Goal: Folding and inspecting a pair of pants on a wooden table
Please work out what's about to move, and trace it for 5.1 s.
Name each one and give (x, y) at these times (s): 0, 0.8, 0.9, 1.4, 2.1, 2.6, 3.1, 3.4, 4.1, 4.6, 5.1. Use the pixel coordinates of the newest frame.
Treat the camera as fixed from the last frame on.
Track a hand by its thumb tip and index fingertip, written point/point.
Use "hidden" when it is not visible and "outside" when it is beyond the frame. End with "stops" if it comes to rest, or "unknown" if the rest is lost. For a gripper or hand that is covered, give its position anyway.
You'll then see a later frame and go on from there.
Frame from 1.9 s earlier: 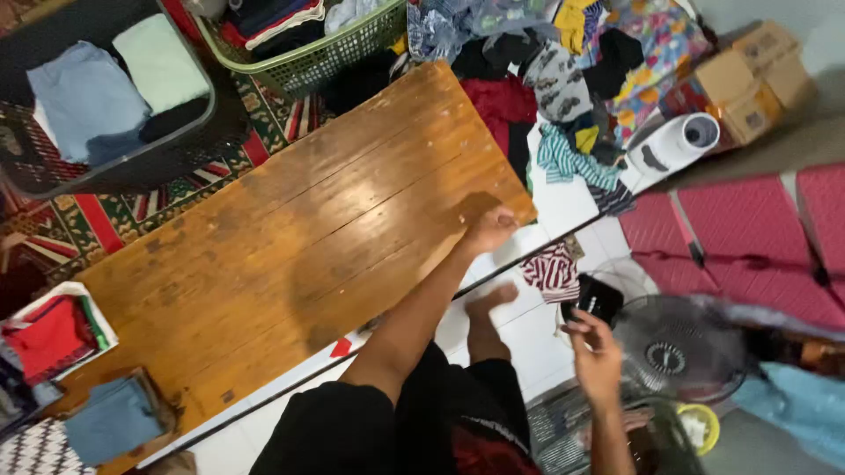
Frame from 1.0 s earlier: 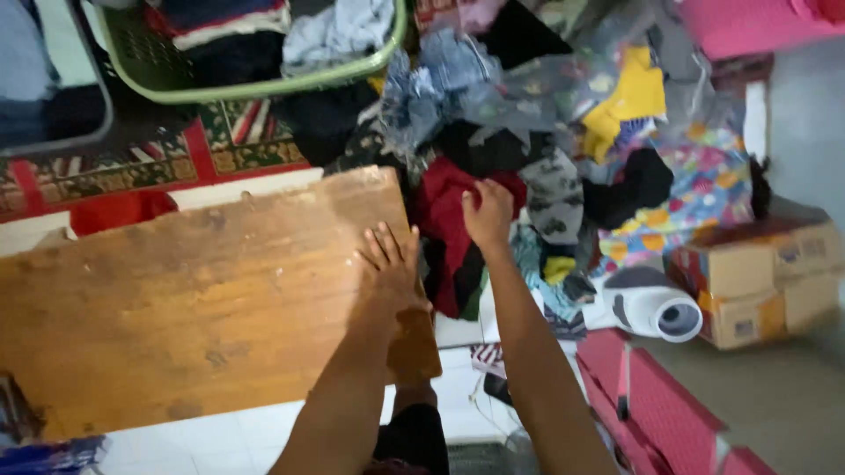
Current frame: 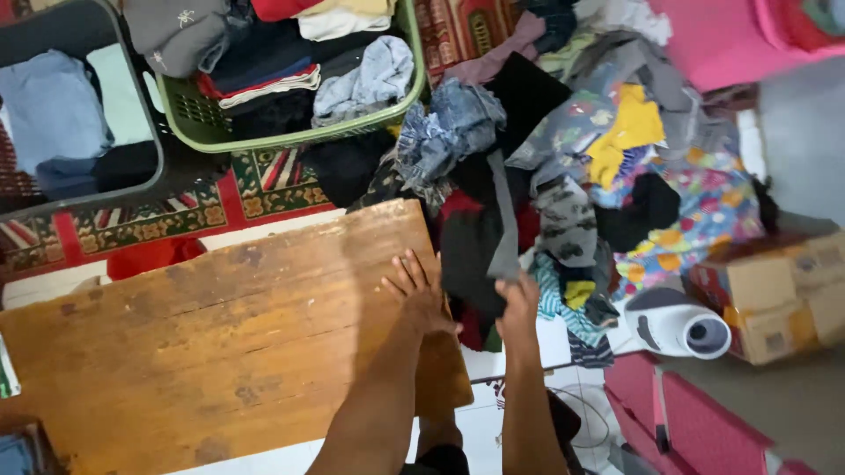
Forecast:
black and gray pants: (479, 241) outside outside outside outside outside outside outside (273, 392) (246, 461) (223, 451)
left hand: (459, 336)/(438, 255) outside outside outside outside outside outside outside (205, 458)/(204, 448) outside outside
right hand: (488, 289)/(489, 270) outside outside outside outside outside outside/(360, 402) (223, 406)/(262, 378) (341, 432)/(354, 423) (316, 444)/(323, 432) (278, 474)/(306, 435)

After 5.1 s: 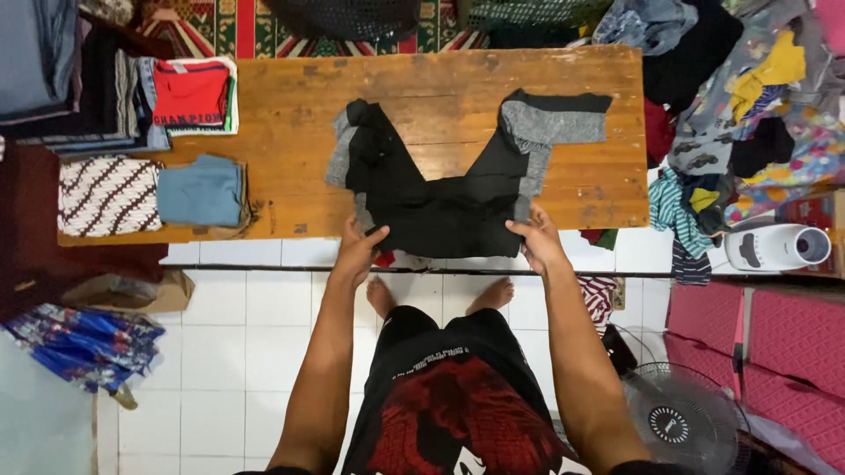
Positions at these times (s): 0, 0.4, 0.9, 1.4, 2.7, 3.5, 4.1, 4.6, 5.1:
black and gray pants: (445, 208) (450, 206) (461, 141) (466, 37) (489, 132) (369, 117) (425, 53) outside outside
left hand: (393, 223)/(357, 210) (370, 205)/(368, 199) (358, 134)/(344, 96) outside unknown
right hand: (507, 221)/(526, 203) (529, 230)/(524, 219) (579, 122)/(586, 113) outside unknown

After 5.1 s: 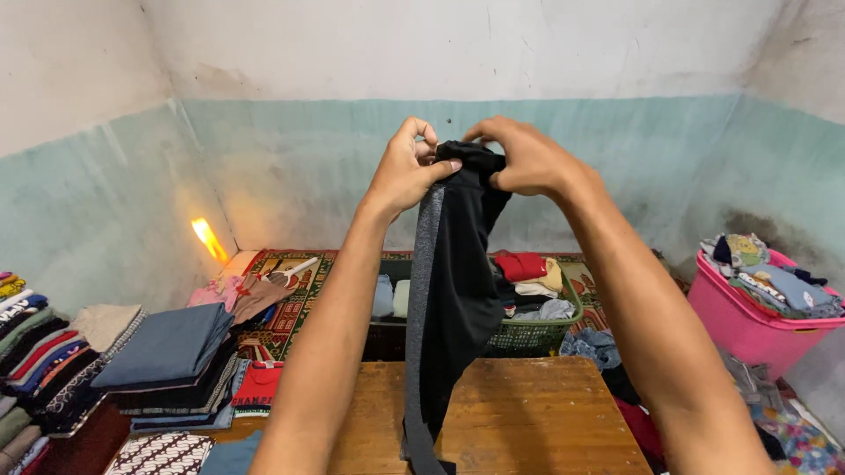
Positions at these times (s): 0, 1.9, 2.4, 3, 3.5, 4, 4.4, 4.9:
black and gray pants: (456, 284) (613, 248) (625, 330) (548, 455) (481, 457) stops
left hand: (455, 169)/(436, 142) (426, 364)/(423, 361) (377, 435)/(381, 427) (287, 466)/(288, 461) outside outside outside/(309, 470) outside

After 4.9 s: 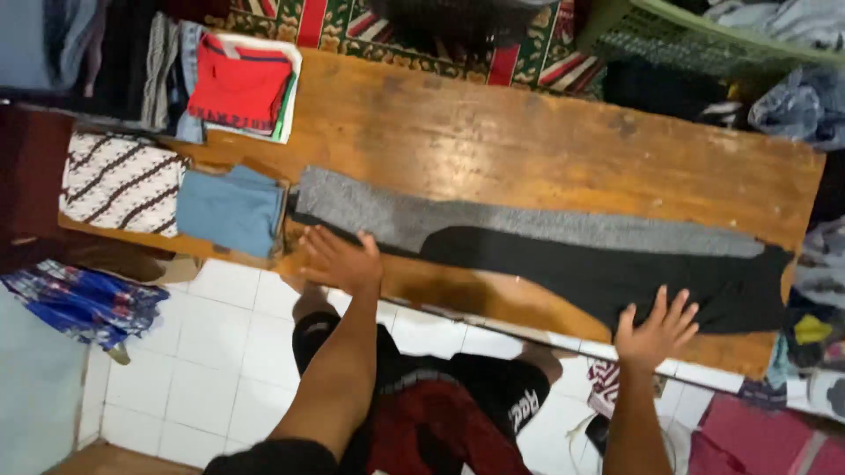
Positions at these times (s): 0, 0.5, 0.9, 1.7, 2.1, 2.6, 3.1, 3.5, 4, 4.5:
black and gray pants: (548, 260) (535, 267) (530, 284) (570, 263) (565, 257) (560, 255) (559, 256) (560, 254) (550, 259) (568, 286)
left hand: (360, 238)/(314, 231) (315, 201)/(315, 206) (439, 268)/(439, 255) (354, 197)/(336, 165) (334, 160)/(332, 159) (367, 204)/(351, 174) (350, 213)/(321, 170) (328, 190)/(307, 162) (371, 233)/(347, 192) (451, 273)/(454, 267)
right hand: (631, 309)/(664, 288) (575, 275)/(596, 261) (541, 270)/(571, 235) (583, 331)/(607, 280) (591, 331)/(613, 284) (588, 326)/(612, 283) (589, 327)/(615, 284) (590, 320)/(617, 283) (599, 315)/(632, 280) (488, 320)/(496, 263)

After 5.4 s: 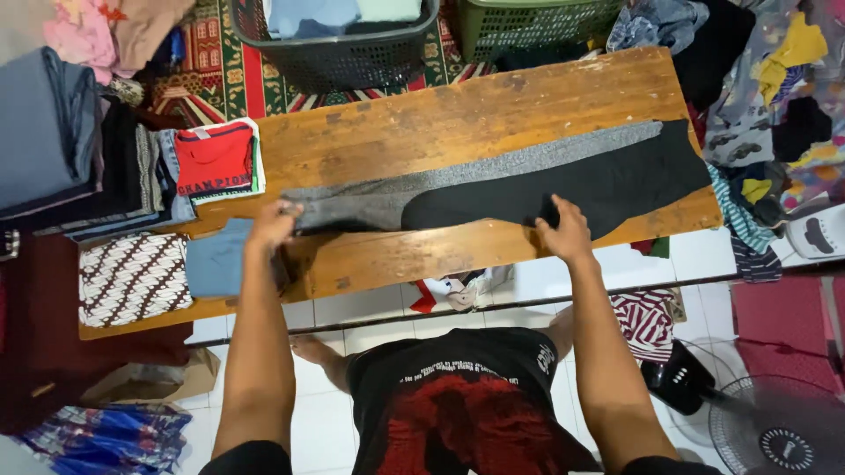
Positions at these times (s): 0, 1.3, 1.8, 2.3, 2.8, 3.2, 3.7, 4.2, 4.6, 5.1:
black and gray pants: (508, 185) (496, 188) (504, 190) (501, 186) (505, 187) (501, 189) (499, 190) (494, 194) (486, 189) (502, 193)
left hand: (302, 202)/(298, 208) (298, 204)/(275, 192) (302, 204)/(295, 201) (275, 191)/(271, 196) (274, 188)/(272, 166) (264, 181)/(250, 164) (297, 235)/(285, 233) (280, 210)/(275, 205) (292, 194)/(255, 153) (301, 244)/(273, 214)
right hand: (537, 218)/(552, 196) (518, 232)/(532, 210) (429, 234)/(429, 217) (517, 226)/(523, 215) (551, 234)/(558, 223) (549, 235)/(556, 222) (549, 234)/(557, 221) (548, 232)/(558, 220) (499, 185)/(496, 164) (484, 193)/(484, 179)

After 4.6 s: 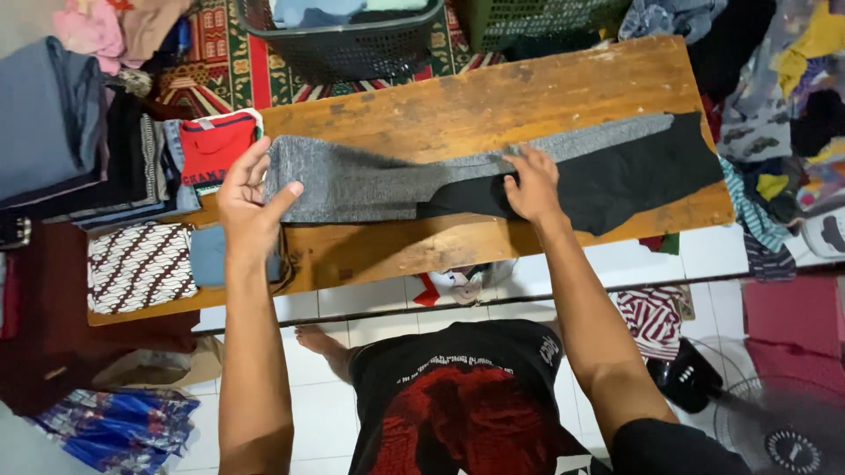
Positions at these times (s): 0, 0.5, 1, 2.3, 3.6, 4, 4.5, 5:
black and gray pants: (495, 182) (512, 186) (501, 184) (496, 176) (510, 189) (518, 188) (515, 183) (512, 175)
left hand: (298, 184)/(261, 141) (307, 235)/(279, 204) (257, 229)/(248, 222) (309, 208)/(295, 177) (332, 217)/(321, 192) (385, 211)/(364, 188) (425, 207)/(398, 189) (429, 206)/(399, 186)
right hand: (508, 179)/(506, 157) (493, 186)/(493, 172) (543, 178)/(544, 171) (516, 155)/(523, 140) (595, 243)/(599, 230) (592, 219)/(590, 202) (613, 143)/(609, 128) (619, 130)/(627, 119)

